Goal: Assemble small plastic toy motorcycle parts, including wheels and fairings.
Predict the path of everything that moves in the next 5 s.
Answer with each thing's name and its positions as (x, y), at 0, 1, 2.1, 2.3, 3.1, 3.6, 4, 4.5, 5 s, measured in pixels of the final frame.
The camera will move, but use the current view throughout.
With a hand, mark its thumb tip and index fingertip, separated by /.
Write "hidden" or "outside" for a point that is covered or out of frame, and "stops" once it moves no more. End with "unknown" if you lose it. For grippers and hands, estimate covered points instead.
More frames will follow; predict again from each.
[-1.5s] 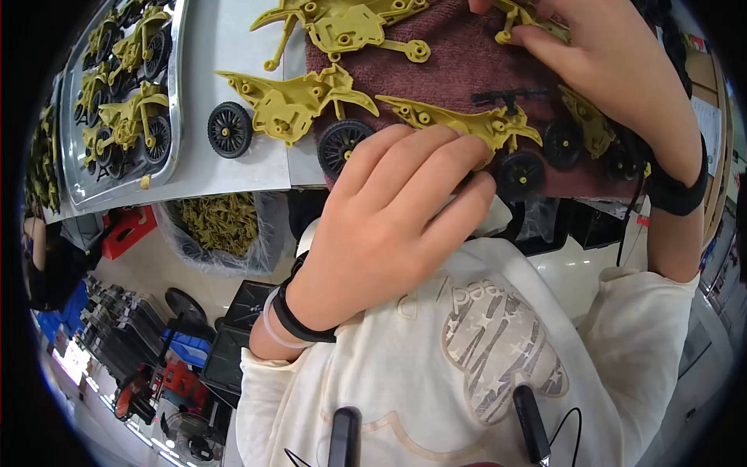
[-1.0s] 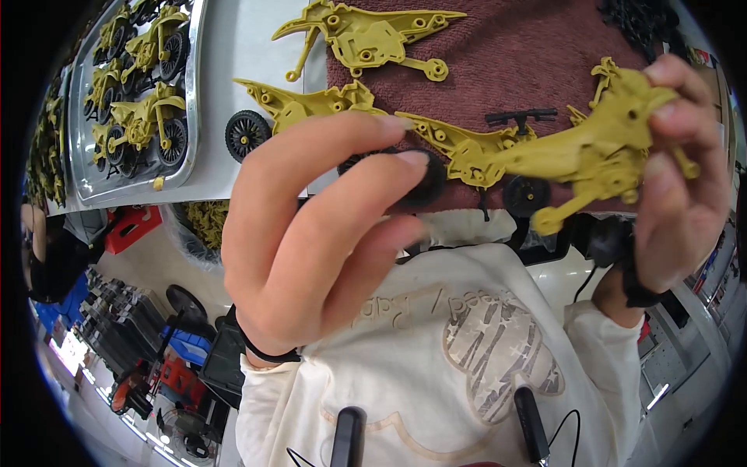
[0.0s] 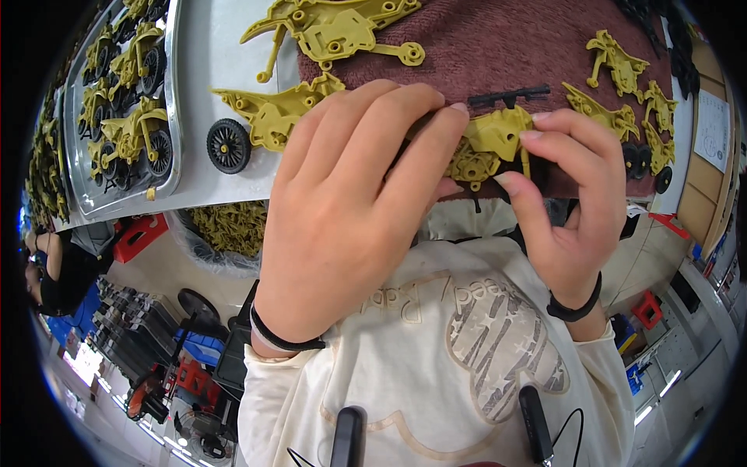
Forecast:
yellow motorcycle fairing half: (481, 142) (501, 172) (487, 136) (484, 130) (205, 37) outside outside stops
yellow motorcycle half with wheels: (488, 136) (507, 154) hidden hidden (486, 115) (486, 115) (486, 115) (505, 120) (545, 90)
black toy handlebar: (509, 95) (546, 144) (508, 83) stops
small black kickstand: (476, 204) hidden hidden hidden hidden hidden (574, 147) (561, 175) (603, 188)
left hand: (428, 182)/(452, 114) (444, 186)/(466, 132) unknown
right hand: (516, 174)/(533, 141) (509, 187)/(613, 122) (472, 226)/(469, 204) (469, 222)/(466, 200) (503, 203)/(500, 165) (538, 182)/(545, 162) (568, 169)/(577, 150) (556, 175)/(568, 165) (572, 185)/(604, 175)

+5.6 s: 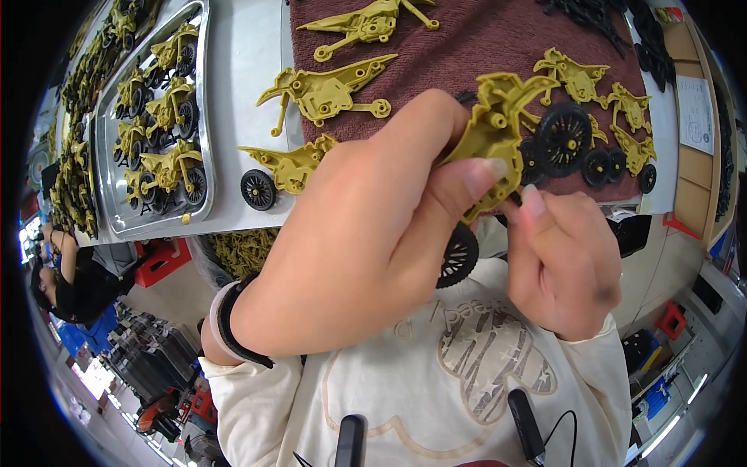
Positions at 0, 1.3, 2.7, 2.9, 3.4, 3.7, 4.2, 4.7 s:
yellow motorcycle half with wheels: (490, 146) (377, 212) (449, 245) (443, 242) (443, 232) (437, 219) (459, 162) (446, 148)
yellow motorcycle fairing half: (324, 93) (324, 93) (324, 93) (324, 93) (324, 93) (324, 93) (324, 93) (311, 101)
black toy handlebar: (465, 97) (504, 123) (462, 214) (456, 204) (448, 201) (467, 172) (503, 118) (483, 108)
small black kickstand: (514, 201) (412, 271) (461, 304) (455, 305) (453, 287) (459, 274) (467, 209) (455, 193)
left hand: (476, 166)/(452, 170) (364, 231)/(360, 219) (442, 259)/(428, 241) (438, 256)/(424, 243) (437, 247)/(428, 232) (435, 234)/(425, 215) (242, 142)/(246, 107) (307, 120)/(327, 63)
right hand: (521, 197)/(528, 189) (503, 134)/(502, 119) (464, 206)/(459, 192) (460, 219)/(451, 199) (461, 198)/(445, 189) (478, 209)/(459, 175) (513, 157)/(495, 120) (504, 148)/(482, 106)

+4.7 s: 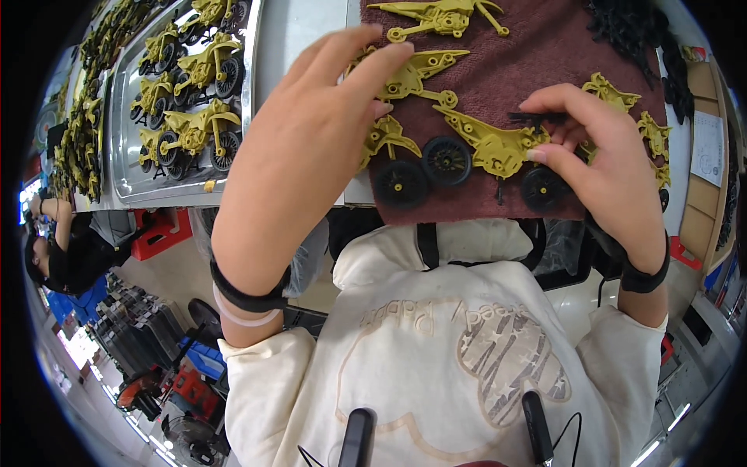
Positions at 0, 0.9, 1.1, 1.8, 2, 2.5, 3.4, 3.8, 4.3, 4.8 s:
yellow motorcycle half with wheels: (497, 148) (527, 145) (545, 143) hidden hidden hidden (501, 139) (498, 158) (515, 167) (533, 174)
yellow motorcycle fairing half: (397, 76) (527, 250) (525, 185) (511, 149) (506, 149) (502, 150) (503, 159) (497, 176) (512, 191) (528, 194)
black toy handlebar: (537, 117) (529, 112) (527, 111) (527, 111) (527, 111) (527, 111) (524, 118) (544, 152) (600, 192) (605, 199)
left hand: (371, 97)/(404, 45) (504, 236)/(532, 217) (464, 155)/(499, 131) (462, 170)/(494, 118) (458, 167)/(488, 117) (461, 176)/(483, 122) (459, 187)/(473, 130) (464, 201)/(464, 148) (502, 218)/(485, 142) (518, 228)/(499, 144)
right hand: (547, 156)/(533, 114) (570, 220)/(502, 122) (580, 189)/(560, 119) (540, 175)/(543, 130) (538, 166)/(544, 132) (537, 166)/(545, 139) (536, 174)/(561, 128) (525, 194)/(594, 138) (542, 245)/(561, 156) (550, 243)/(576, 163)

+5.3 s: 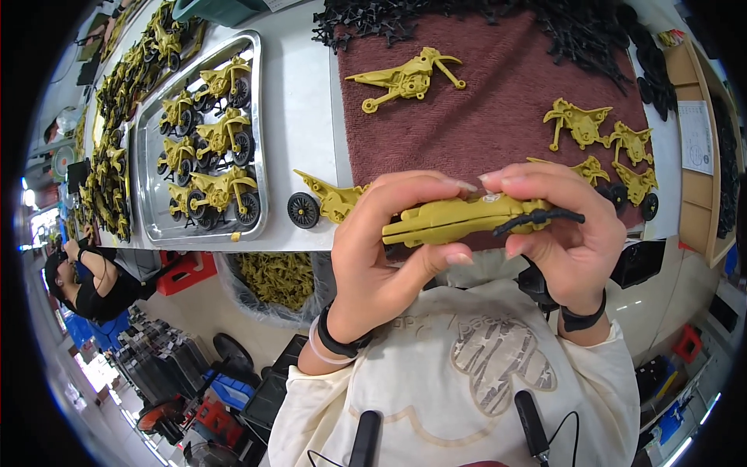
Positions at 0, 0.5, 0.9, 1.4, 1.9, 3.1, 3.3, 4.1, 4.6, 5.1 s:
yellow motorcycle half with wheels: (458, 212) (453, 223) (446, 210) (449, 218) (452, 223) (509, 236) (509, 241) (140, 212) (162, 202) (160, 208)
yellow motorcycle fairing half: (458, 231) (454, 240) (445, 225) (448, 236) (451, 239) (508, 251) (509, 256) (141, 218) (152, 200) (159, 211)
black toy handlebar: (538, 217) (540, 238) (521, 206) (525, 214) (535, 217) hidden hidden (151, 195) hidden hidden
left hand: (470, 253)/(446, 187) (469, 263)/(448, 204) (455, 255)/(428, 188) (460, 259)/(433, 195) (467, 264)/(437, 200) (483, 264)/(454, 225) (481, 268)/(452, 231) (132, 224)/(119, 222) (166, 197)/(159, 181) (150, 190)/(137, 179)
right hand: (499, 243)/(509, 178) (491, 263)/(509, 202) (486, 241)/(494, 176) (490, 255)/(499, 187) (493, 263)/(505, 196) (473, 260)/(486, 212) (472, 264)/(489, 219) (494, 253)/(510, 168) (435, 254)/(415, 223) (392, 245)/(368, 220)

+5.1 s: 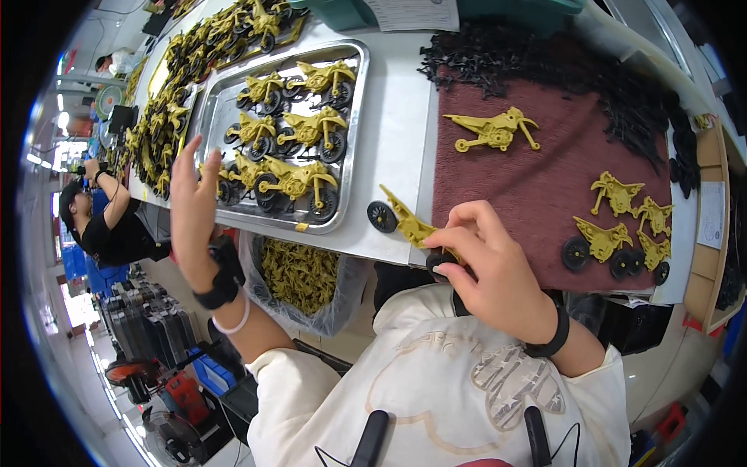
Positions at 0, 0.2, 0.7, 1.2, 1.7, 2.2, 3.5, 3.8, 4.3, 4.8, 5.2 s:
yellow motorcycle half with wheels: (417, 229) (474, 233) (492, 225) (492, 225) (492, 225) (492, 225) (492, 225) (492, 225) (489, 237) stops
black toy handlebar: hidden hidden hidden hidden hidden (562, 223) (524, 207) (504, 206) (493, 205) (500, 209) (501, 213)
small black kickstand: hidden hidden hidden (488, 53) (440, 244) (467, 303) hidden hidden hidden hidden hidden
left hand: (216, 155)/(203, 140) (261, 114)/(261, 81) (486, 90)/(498, 74) (490, 60)/(475, 50) (453, 249)/(442, 241) (463, 302)/(457, 305) (478, 270)/(472, 274) (478, 271)/(470, 274) (476, 276)/(470, 276) (473, 280)/(472, 279) (477, 281)/(472, 286)
right hand: (451, 267)/(438, 240) (508, 255)/(495, 229) (599, 253)/(603, 226) (648, 168)/(646, 145) (654, 146)/(646, 123) (578, 224)/(558, 206) (528, 214)/(530, 195) (517, 219)/(525, 202) (514, 218)/(524, 207) (519, 216)/(520, 204) (526, 201)/(526, 194)

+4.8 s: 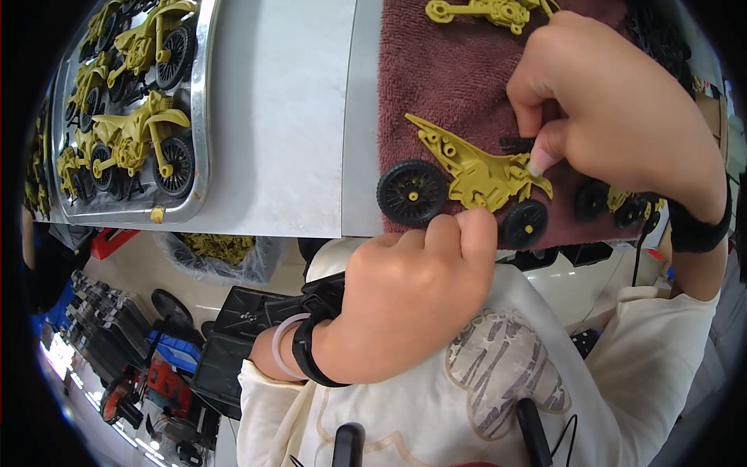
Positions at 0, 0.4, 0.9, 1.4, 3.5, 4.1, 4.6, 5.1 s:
yellow motorcycle fairing half: (500, 9) (500, 9) (500, 9) (478, 11) (527, 193) (488, 184) (477, 175) (479, 179)
yellow motorcycle half with wheels: (481, 179) (482, 180) (483, 171) (483, 171) hidden (494, 153) (483, 150) (483, 154)
black toy handlebar: (518, 144) (515, 147) (537, 145) (537, 145) hidden (540, 146) (539, 141) (538, 139)
left hand: (447, 238)/(451, 243) (453, 238)/(451, 253) (449, 273)/(484, 243) (449, 237)/(479, 208) (474, 215)/(540, 145) (437, 217)/(481, 148) (429, 208)/(463, 144) (436, 211)/(462, 146)
right hand: (532, 150)/(536, 132) (539, 125)/(544, 116) (551, 66)/(540, 7) (497, 11)/outside (570, 200)/(564, 146) (530, 208)/(548, 165) (515, 203)/(532, 166) (516, 195)/(538, 162)

